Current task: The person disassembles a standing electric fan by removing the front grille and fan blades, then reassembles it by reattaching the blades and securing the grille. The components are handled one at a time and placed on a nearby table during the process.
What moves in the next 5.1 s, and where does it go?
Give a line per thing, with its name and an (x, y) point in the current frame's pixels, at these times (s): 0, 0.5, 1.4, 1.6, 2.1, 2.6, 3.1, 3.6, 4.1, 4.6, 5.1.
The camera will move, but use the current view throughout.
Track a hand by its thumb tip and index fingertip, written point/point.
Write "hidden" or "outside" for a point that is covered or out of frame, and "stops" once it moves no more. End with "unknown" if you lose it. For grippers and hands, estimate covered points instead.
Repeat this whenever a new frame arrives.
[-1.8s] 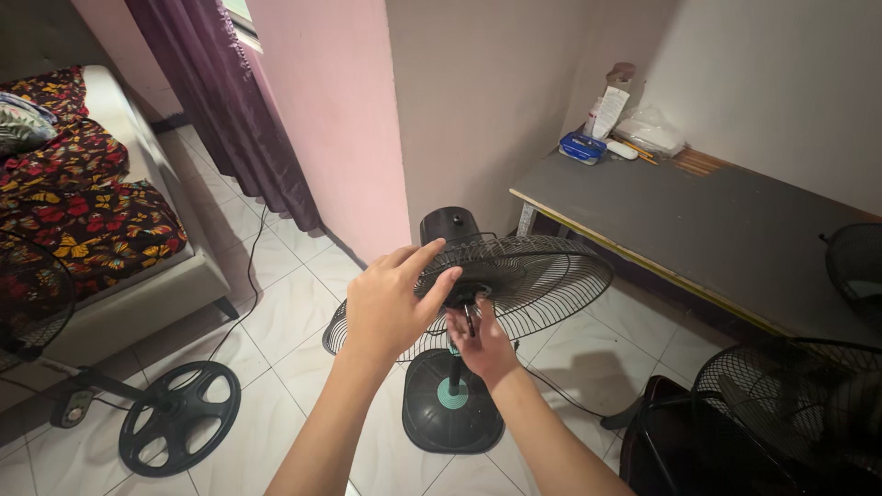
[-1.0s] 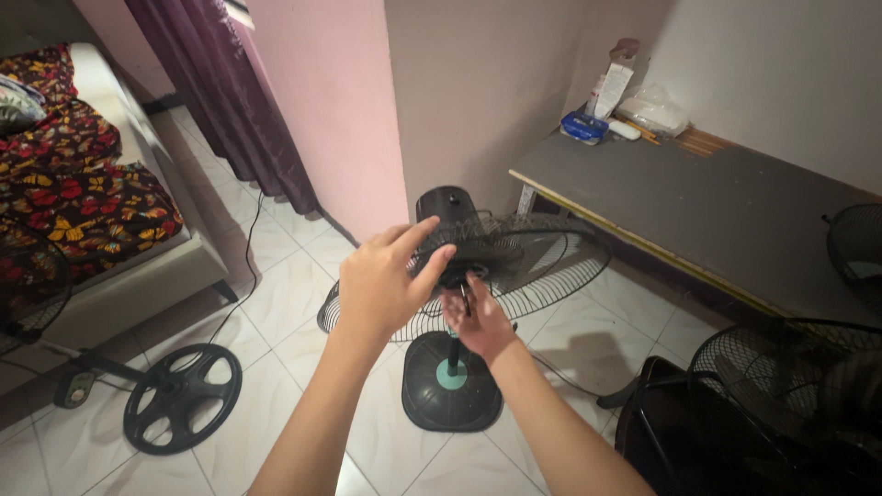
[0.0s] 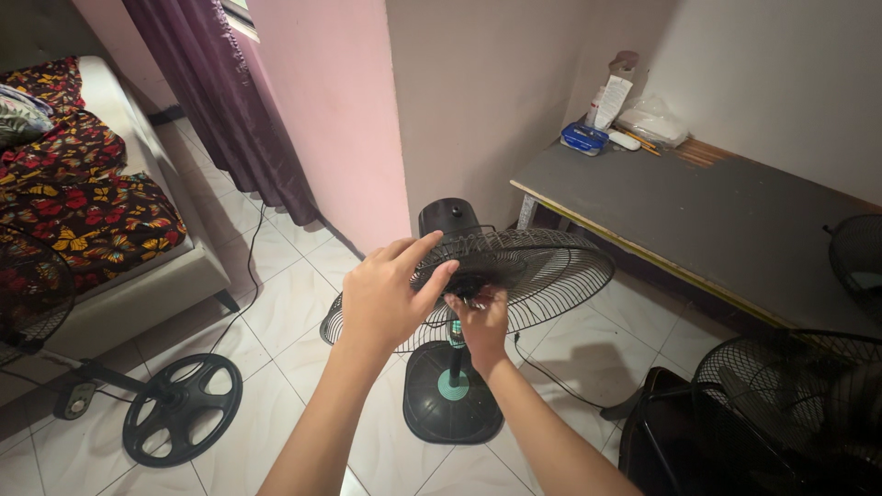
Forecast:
black plastic locking ring nut: (473, 293) (468, 294) (468, 295) (468, 292) (469, 293) (471, 292) (468, 294) (470, 292) (468, 293) (481, 306) (491, 348)
right hand: (450, 297)/(476, 283) (481, 287)/(457, 289) (484, 292)/(459, 296) (466, 287)/(461, 285) (497, 294)/(463, 297) (452, 298)/(480, 287) (482, 288)/(452, 293) (463, 288)/(478, 289) (469, 285)/(460, 284) (462, 306)/(491, 298) (481, 345)/(490, 334)

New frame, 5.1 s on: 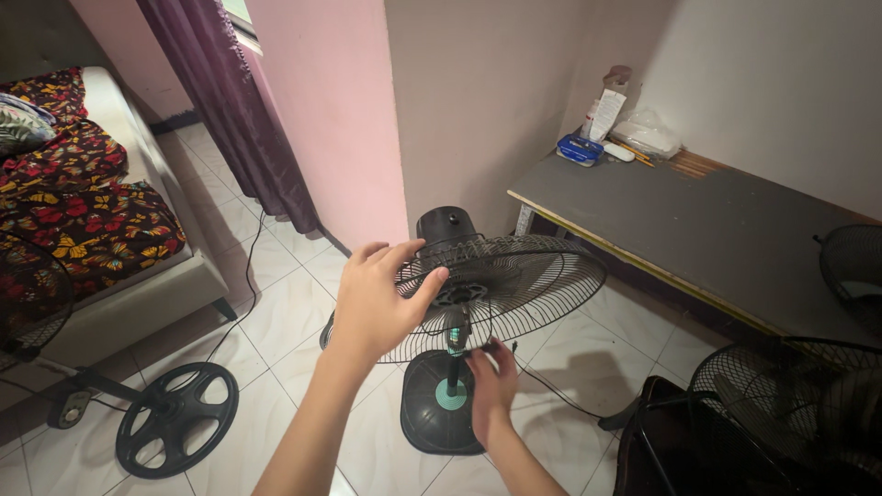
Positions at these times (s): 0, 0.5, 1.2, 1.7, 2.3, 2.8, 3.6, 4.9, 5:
black wire rear fan grille: (462, 292) (461, 294) (473, 309) (462, 310) (456, 369) (458, 300) (454, 288) (461, 288) (462, 288)
black plastic locking ring nut: (489, 355) (521, 368) (511, 367) (498, 345) (579, 393) (562, 385) (553, 375) (506, 337) (500, 331)
left hand: (443, 273)/(417, 246) (445, 276)/(415, 256) (439, 269)/(412, 264) (435, 275)/(406, 271) (439, 318)/(412, 304) (438, 254)/(408, 251) (448, 252)/(413, 238) (463, 245)/(422, 237) (463, 246)/(422, 238)
right hand: (479, 353)/(488, 341) (546, 353)/(515, 357) (522, 351)/(508, 354) (483, 347)/(494, 335) (562, 378)/(595, 380) (545, 372)/(572, 369) (536, 364)/(557, 358) (495, 328)/(486, 337) (487, 324)/(480, 334)

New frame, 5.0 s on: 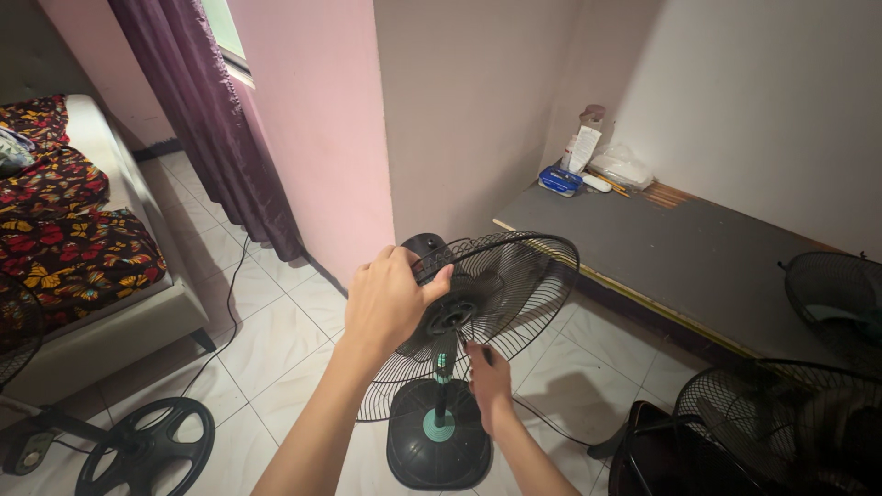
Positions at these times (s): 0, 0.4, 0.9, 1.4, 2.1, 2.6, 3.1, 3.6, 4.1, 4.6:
black wire rear fan grille: (449, 314) (448, 315) (453, 314) (454, 314) (454, 317) (454, 317) (454, 317) (467, 348) (523, 392) (540, 370)
black plastic locking ring nut: (487, 355) (479, 354) (480, 357) (481, 359) (481, 358) (481, 355) (481, 358) (501, 365) (538, 361) (546, 369)
left hand: (450, 273)/(410, 265) (449, 274)/(410, 265) (445, 272)/(412, 265) (453, 286)/(419, 260) (456, 296)/(421, 264) (458, 305)/(424, 268) (465, 301)/(442, 266) (467, 296)/(439, 278) (425, 319)/(433, 349) (394, 329)/(421, 355)
right hand: (474, 348)/(467, 358) (466, 348)/(461, 354) (466, 352)/(461, 363) (464, 351)/(460, 356) (467, 350)/(460, 357) (468, 347)/(462, 357) (470, 349)/(464, 356) (490, 353)/(482, 357) (524, 371)/(558, 327) (538, 392)/(543, 344)

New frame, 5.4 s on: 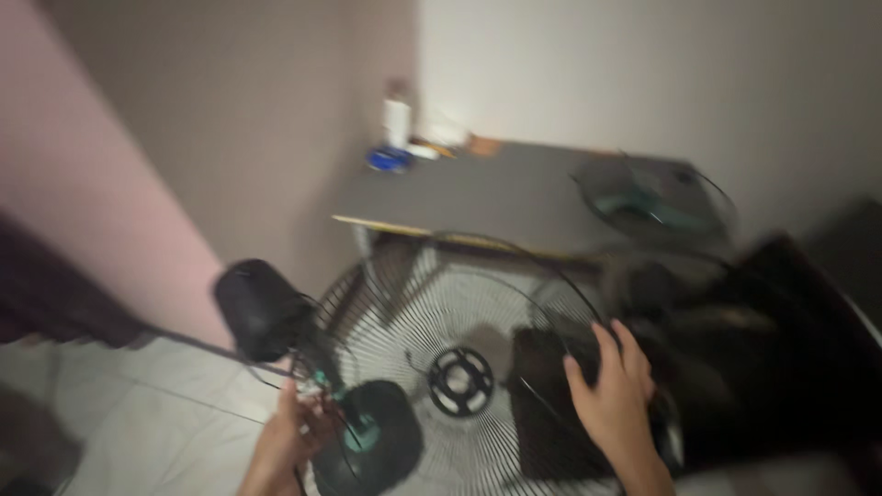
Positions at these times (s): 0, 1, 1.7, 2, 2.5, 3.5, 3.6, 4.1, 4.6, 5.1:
black wire rear fan grille: (460, 382) outside outside outside outside outside outside (874, 240) (762, 191) (697, 169)
black plastic locking ring nut: (460, 380) outside outside outside outside outside outside (875, 240) (762, 191) (697, 169)
left hand: (286, 380)/(327, 401) outside outside outside outside (780, 318)/(761, 326) (774, 305)/(755, 314) (776, 226)/(764, 237) (712, 200)/(700, 208) (658, 191)/(656, 202)
right hand: (567, 360)/(597, 326) outside outside outside outside outside outside outside (817, 169)/(800, 170) (737, 140)/(723, 142)

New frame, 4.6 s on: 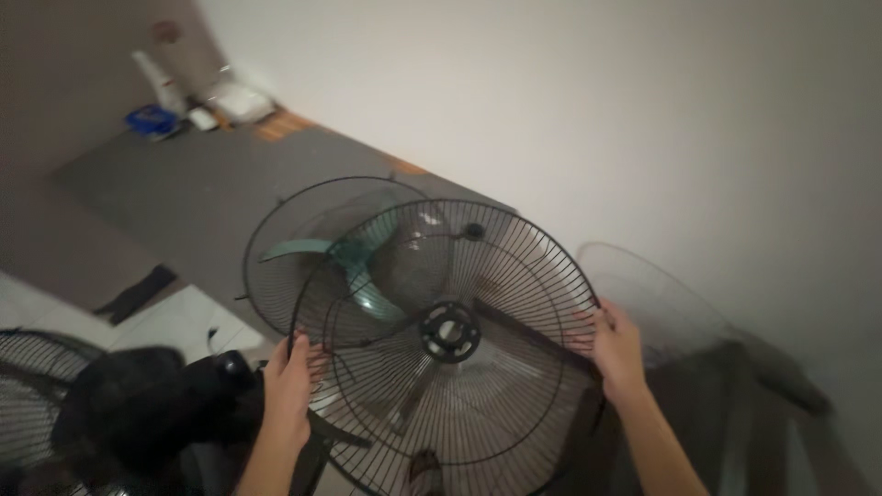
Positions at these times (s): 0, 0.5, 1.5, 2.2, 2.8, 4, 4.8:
black wire rear fan grille: (449, 332) (392, 268) (346, 258) (300, 256) (284, 259) (359, 254) (363, 245)
black plastic locking ring nut: (449, 332) (387, 259) (347, 238) (299, 233) (286, 238) (360, 236) (361, 222)
translucent green three-blade fan propeller: (350, 254) (350, 254) (350, 254) (354, 236) (387, 195) (393, 142) (377, 223)
left hand: (300, 337)/(311, 337) (241, 294)/(272, 303) (238, 332)/(259, 326) (197, 361)/(226, 347) (186, 371)/(211, 356) (266, 310)/(283, 308) (294, 309)/(288, 324)
right hand: (599, 312)/(589, 299) (510, 215)/(501, 211) (417, 166)/(407, 172) (372, 244)/(361, 250) (405, 220)/(401, 215) (424, 167)/(424, 161) (404, 231)/(400, 234)

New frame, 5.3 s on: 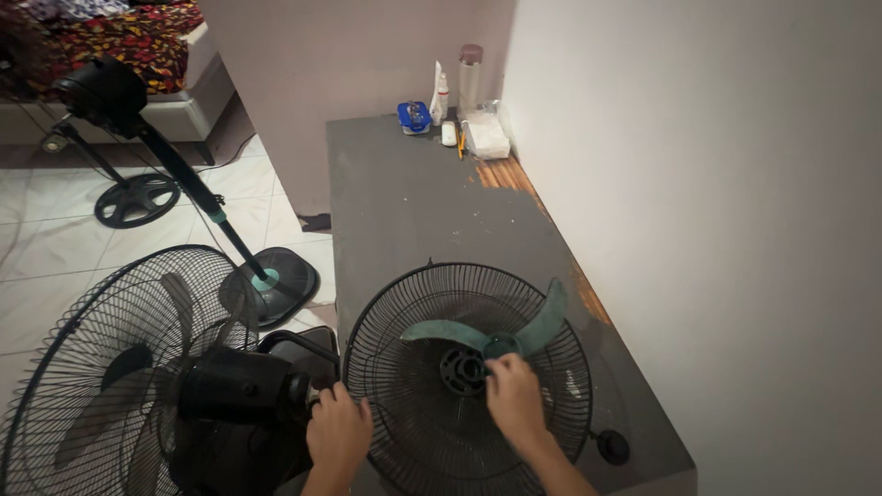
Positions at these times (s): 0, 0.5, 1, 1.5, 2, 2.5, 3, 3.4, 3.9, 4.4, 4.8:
translucent green three-blade fan propeller: (502, 350) (507, 346) (485, 367) (485, 367) (485, 367) (485, 367) (485, 367) (485, 367) hidden hidden hidden
black round blade cap: (612, 446) (612, 446) (612, 446) (626, 474) (633, 480) (606, 480) hidden hidden hidden hidden hidden
left hand: (366, 405)/(340, 397) (372, 398)/(351, 375) (462, 423)/(461, 405) (512, 457)/(514, 442) (507, 462)/(507, 450) (407, 414)/(421, 381) outside outside outside outside outside
right hand: (491, 381)/(493, 364) (464, 381)/(470, 370) (559, 391)/(576, 378) (615, 480)/(647, 460) (613, 487)/(647, 467) (425, 457)/(422, 408) outside outside outside outside outside

